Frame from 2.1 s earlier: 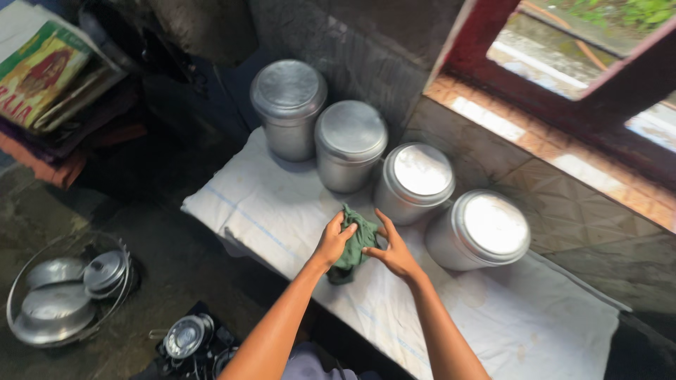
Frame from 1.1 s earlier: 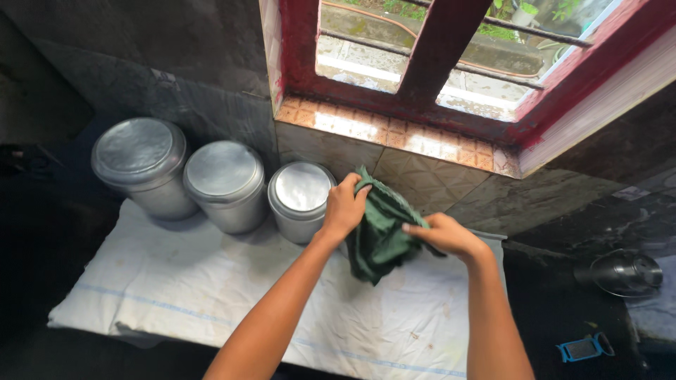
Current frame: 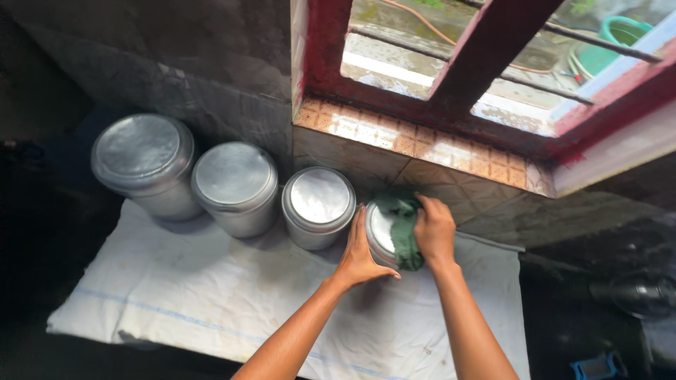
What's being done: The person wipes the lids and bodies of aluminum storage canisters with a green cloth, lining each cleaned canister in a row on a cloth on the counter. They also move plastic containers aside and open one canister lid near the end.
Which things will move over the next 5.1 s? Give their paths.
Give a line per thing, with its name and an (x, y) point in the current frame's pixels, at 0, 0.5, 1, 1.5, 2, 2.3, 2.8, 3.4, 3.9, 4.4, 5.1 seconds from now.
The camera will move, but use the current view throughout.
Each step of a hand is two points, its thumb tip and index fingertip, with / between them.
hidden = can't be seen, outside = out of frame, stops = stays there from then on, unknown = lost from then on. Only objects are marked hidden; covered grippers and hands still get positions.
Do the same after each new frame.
green cloth: (405, 227) (387, 237) (361, 235) (387, 224) (395, 224) (392, 229) (371, 226) (370, 221) (399, 247) (384, 240) (382, 263)
lidded aluminum canister: (389, 234) (371, 233) (378, 226) (373, 224) (371, 226) (369, 228) (380, 227) (379, 227) (370, 230) (358, 226) (355, 290)
left hand: (398, 276)/(361, 207) (379, 266)/(343, 208) (372, 259)/(344, 207) (368, 246)/(340, 203) (378, 267)/(339, 199) (377, 269)/(337, 201) (361, 247)/(343, 211) (359, 245)/(340, 207) (374, 267)/(333, 199) (378, 202)/(359, 176) (380, 311)/(366, 263)
right hand: (418, 212)/(413, 195) (401, 226)/(394, 205) (379, 252)/(365, 227) (365, 242)/(383, 220) (396, 214)/(407, 211) (393, 208)/(406, 208) (338, 248)/(337, 217) (347, 235)/(353, 211) (415, 216)/(403, 216) (411, 213)/(394, 212) (373, 245)/(362, 236)

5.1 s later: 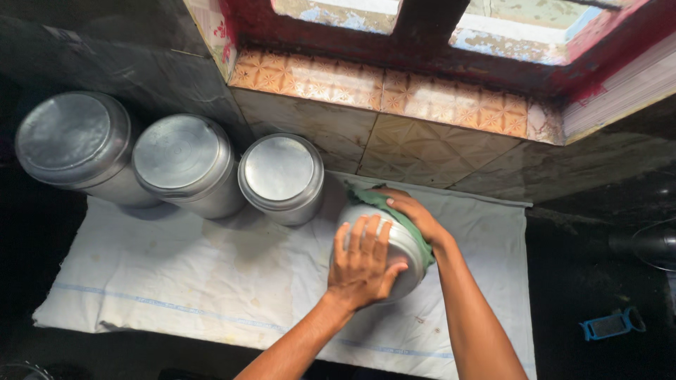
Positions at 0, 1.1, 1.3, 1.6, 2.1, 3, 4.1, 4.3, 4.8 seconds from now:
green cloth: (401, 218) (383, 258) (381, 244) (417, 219) (379, 150) (381, 180) (369, 209) (363, 193) (361, 236)
lidded aluminum canister: (378, 248) (381, 214) (387, 199) (387, 191) (404, 189) (416, 185) (393, 198) (392, 199) (384, 193)
left hand: (404, 265)/(387, 221) (402, 201)/(383, 164) (404, 181)/(385, 157) (408, 165)/(391, 141) (357, 130)/(377, 122) (380, 177)/(362, 147) (367, 212)/(367, 191) (363, 183)/(372, 167) (366, 220)/(369, 212)
right hand: (392, 202)/(379, 194) (397, 226)/(386, 215) (401, 229)/(387, 222) (442, 193)/(433, 195) (369, 188)/(367, 172) (394, 166)/(384, 149) (418, 166)/(412, 155) (416, 167)/(411, 156) (414, 161)/(408, 148)

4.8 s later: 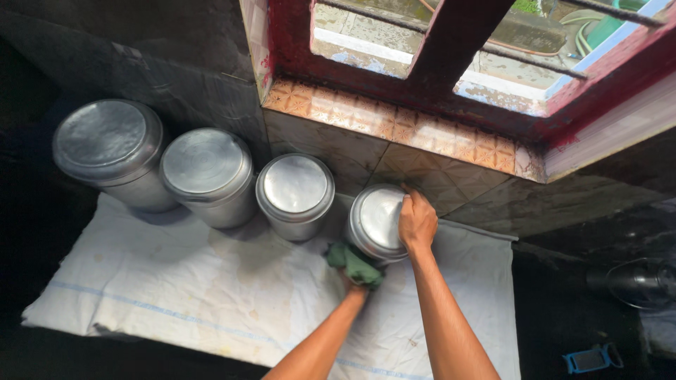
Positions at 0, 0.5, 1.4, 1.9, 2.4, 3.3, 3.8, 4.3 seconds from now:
green cloth: (354, 265) (395, 265) (399, 205) (387, 198) (398, 219) (401, 210) (406, 241) (413, 252)
lidded aluminum canister: (380, 225) (379, 209) (373, 212) (374, 216) (377, 220) (378, 229) (384, 222) (378, 228)
left hand: (360, 249)/(363, 242) (394, 250)/(394, 248) (359, 197)/(354, 177) (350, 204)/(356, 185) (350, 206)/(355, 188) (350, 210)/(356, 194) (346, 214)/(356, 195) (348, 215)/(350, 193)
right hand: (409, 197)/(404, 184) (419, 237)/(422, 220) (412, 195)/(415, 189) (384, 204)/(399, 182) (406, 220)/(402, 206) (362, 200)/(363, 190) (359, 247)/(353, 221) (399, 234)/(393, 227)

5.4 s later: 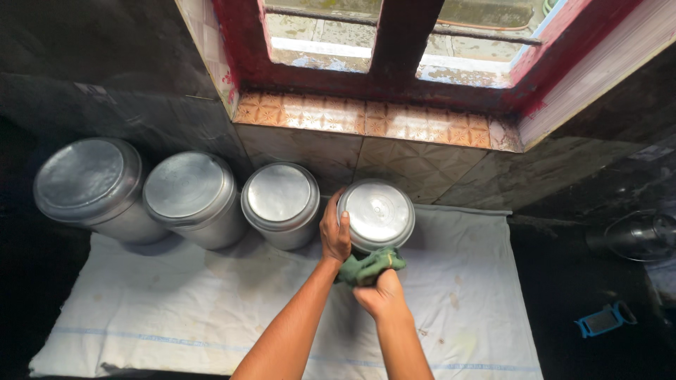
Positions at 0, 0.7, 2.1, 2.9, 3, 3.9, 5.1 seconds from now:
green cloth: (369, 267) (405, 217) (392, 241) (397, 235) (406, 246) (387, 191) (367, 284)
lidded aluminum canister: (375, 220) (386, 221) (376, 273) (371, 278) (370, 276) (373, 218) (385, 209)
left hand: (345, 213)/(341, 190) (354, 220)/(352, 202) (383, 278)/(355, 242) (380, 292)/(355, 257) (379, 286)/(355, 252) (351, 177)/(345, 168) (330, 261)/(327, 250)
right hand: (376, 251)/(364, 246) (357, 220)/(352, 196) (385, 222)/(370, 221) (388, 222)/(378, 221) (390, 232)/(378, 230) (382, 190)/(382, 169) (379, 277)/(365, 265)

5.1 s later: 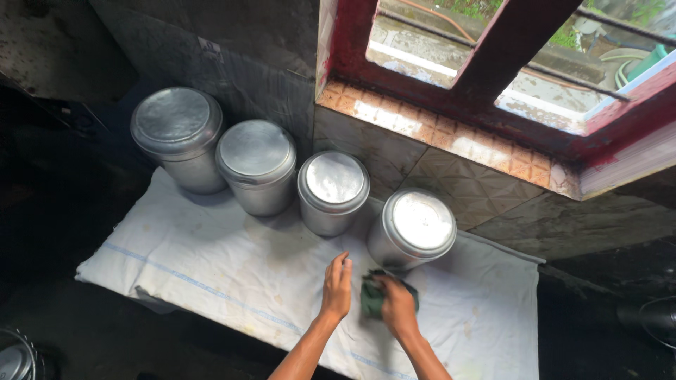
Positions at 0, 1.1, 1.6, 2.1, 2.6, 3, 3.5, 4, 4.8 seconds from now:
green cloth: (378, 296) (385, 313) (375, 309) (352, 289) stops
lidded aluminum canister: (412, 229) (394, 218) (412, 206) stops
left hand: (348, 264)/(346, 252) (380, 249)/(354, 198) (353, 253)/(345, 236) (357, 234)/(353, 234) (448, 231)/(438, 230) (529, 272)/(518, 270) outside outside unknown
right hand: (389, 294)/(379, 278) (390, 253)/(428, 207) (376, 317)/(384, 286) (368, 242)/(374, 241) (465, 228)/(454, 243) (541, 275)/(523, 289) outside outside unknown

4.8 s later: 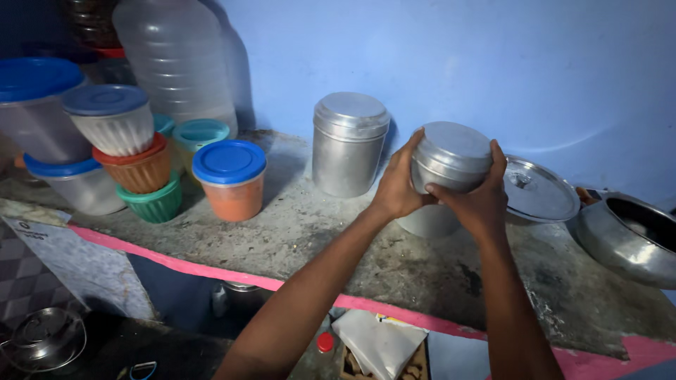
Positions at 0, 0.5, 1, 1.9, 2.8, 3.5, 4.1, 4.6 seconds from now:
lidded aluminum canister: (446, 176) (424, 183) (273, 249) outside outside outside outside outside
left hand: (443, 204)/(418, 128) (424, 211)/(392, 134) (320, 254)/(256, 180) outside outside outside outside outside
right hand: (430, 190)/(498, 145) (411, 201)/(477, 149) (310, 244)/(355, 168) outside outside outside outside outside

